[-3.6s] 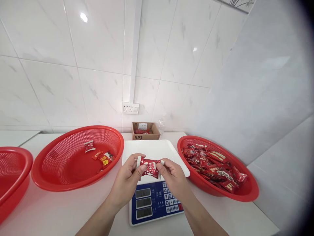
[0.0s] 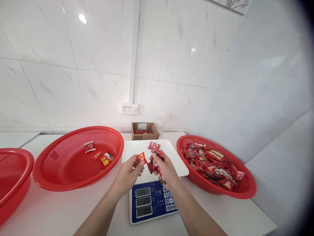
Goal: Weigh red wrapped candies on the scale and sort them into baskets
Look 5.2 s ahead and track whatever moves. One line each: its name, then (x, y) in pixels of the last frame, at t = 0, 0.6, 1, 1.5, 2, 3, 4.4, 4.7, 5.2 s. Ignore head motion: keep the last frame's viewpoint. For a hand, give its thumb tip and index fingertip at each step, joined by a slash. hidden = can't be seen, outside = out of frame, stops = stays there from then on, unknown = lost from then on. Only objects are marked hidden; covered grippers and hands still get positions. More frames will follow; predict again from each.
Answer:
red and white candy packet: (154, 146) (154, 146) (154, 146) (154, 146) (154, 146) (154, 146) (154, 146) (154, 146) (149, 150)
small orange candy: (141, 158) (136, 161) (136, 158) (136, 156) (138, 156) (150, 155) stops
triangular red candy packet: (152, 167) (152, 168) (152, 164) (163, 155) (162, 155) (162, 155) (162, 155) (160, 156) (157, 157)
dark red oblong candy: (159, 154) (162, 153) (156, 168) (165, 158) (144, 164) (164, 161) (146, 168) (137, 158) (137, 158)
left hand: (144, 160)/(144, 165) (136, 164)/(139, 161) (137, 165)/(140, 162) (139, 168)/(143, 161) (137, 164)/(140, 164) (138, 166)/(139, 162) (146, 171)/(145, 171) (138, 161)/(134, 160) (137, 161)/(135, 162)
right hand: (153, 153)/(151, 151) (155, 153)/(154, 153) (157, 170)/(150, 169) (165, 159)/(158, 158) (145, 163)/(136, 162) (167, 163)/(162, 166) (155, 171)/(151, 153) (155, 150)/(156, 142) (154, 152)/(153, 146)

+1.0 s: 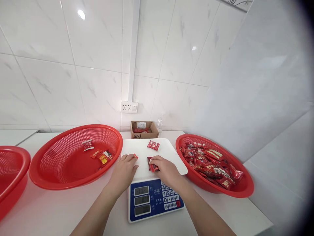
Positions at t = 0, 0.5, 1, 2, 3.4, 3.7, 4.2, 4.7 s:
small orange candy: (135, 157) (136, 155) (138, 155) (149, 154) stops
triangular red candy packet: (151, 163) (162, 154) (162, 154) (162, 154) (162, 154) (160, 155) stops
dark red oblong candy: (155, 167) (165, 157) (143, 163) (163, 159) (145, 167) (136, 157) (136, 157) (146, 172)
left hand: (136, 164)/(140, 161) (138, 167)/(142, 160) (136, 162)/(139, 163) (137, 165)/(138, 161) (145, 170)/(144, 169) (137, 159)/(133, 159) (136, 160)/(134, 160) (146, 175)/(149, 173)
right hand: (156, 169)/(149, 167) (164, 158)/(158, 157) (144, 162)/(135, 161) (167, 162)/(161, 165) (154, 170)/(150, 152) (154, 148)/(155, 141) (154, 151)/(153, 145) (147, 175)/(151, 180)

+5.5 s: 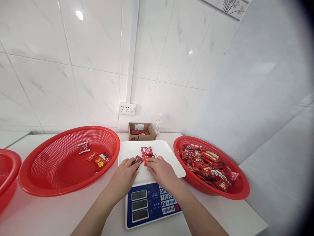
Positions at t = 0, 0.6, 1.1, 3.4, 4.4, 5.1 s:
red plastic basket with sticker: (6, 174) (6, 174) (6, 174) outside hidden (76, 150)
left hand: (136, 169)/(143, 163) (144, 173)/(143, 163) (144, 174)/(144, 163) (12, 191)/(2, 194) unknown
right hand: (148, 167)/(144, 167) (150, 166)/(145, 165) (158, 162)/(152, 159) (188, 168)/(187, 163) stops

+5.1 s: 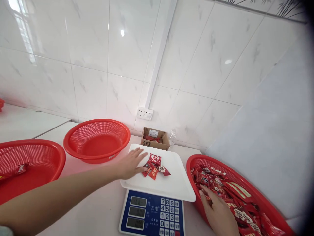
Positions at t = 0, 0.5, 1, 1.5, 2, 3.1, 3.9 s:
triangular red candy packet: (164, 170) (164, 170) (164, 170) (164, 170) (164, 169) (106, 151) (106, 151)
red and gold candy: hidden hidden hidden hidden hidden (206, 178) (151, 159)
left hand: (146, 168)/(146, 153) (165, 174)/(161, 165) (159, 160)/(153, 154) (131, 139)/(128, 134) (164, 172)/(167, 170) (130, 156)/(131, 151) (139, 156)/(139, 154)
right hand: (201, 192)/(199, 186) (202, 192)/(199, 186) (201, 192)/(199, 186) (202, 192)/(199, 186) (201, 192)/(199, 186) (204, 178)/(202, 175) (156, 155)/(154, 157)

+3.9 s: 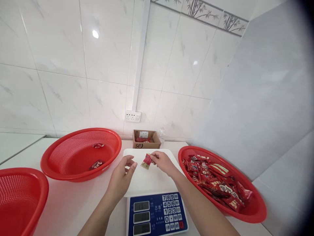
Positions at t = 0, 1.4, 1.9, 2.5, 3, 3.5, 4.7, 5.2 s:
orange-red candy packet: hidden hidden hidden hidden (177, 168) (145, 176) stops
small red candy: hidden hidden hidden hidden (184, 156) (165, 169) (158, 170) (156, 176)
small orange and yellow candy: hidden hidden hidden hidden hidden (168, 172) (162, 165) (158, 163)
left hand: (136, 162)/(135, 160) (143, 171)/(142, 167) (142, 171)/(142, 167) (143, 173)/(143, 169) (161, 180)/(160, 168) (140, 179)/(144, 169) (153, 184)/(153, 173) (150, 172)/(152, 163)

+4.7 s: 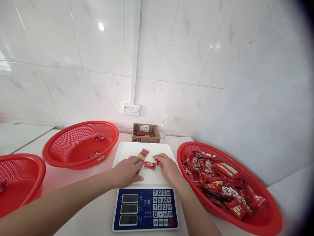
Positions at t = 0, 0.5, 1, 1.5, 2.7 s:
red and gold candy: (143, 155) (144, 154) (145, 154) (146, 156) (148, 150)
orange-red candy packet: (138, 168) (137, 170) (139, 172) (141, 174) (149, 163)
small red candy: (150, 165) (146, 171) (150, 165) (150, 165) (153, 164)
left hand: (142, 179)/(145, 167) (141, 166)/(145, 157) (147, 167)/(148, 154) (150, 171)/(152, 153) (155, 170)/(156, 156)
right hand: (162, 163)/(153, 158) (151, 168)/(144, 165) (153, 167)/(148, 162) (153, 168)/(147, 160) (195, 169)/(192, 167)

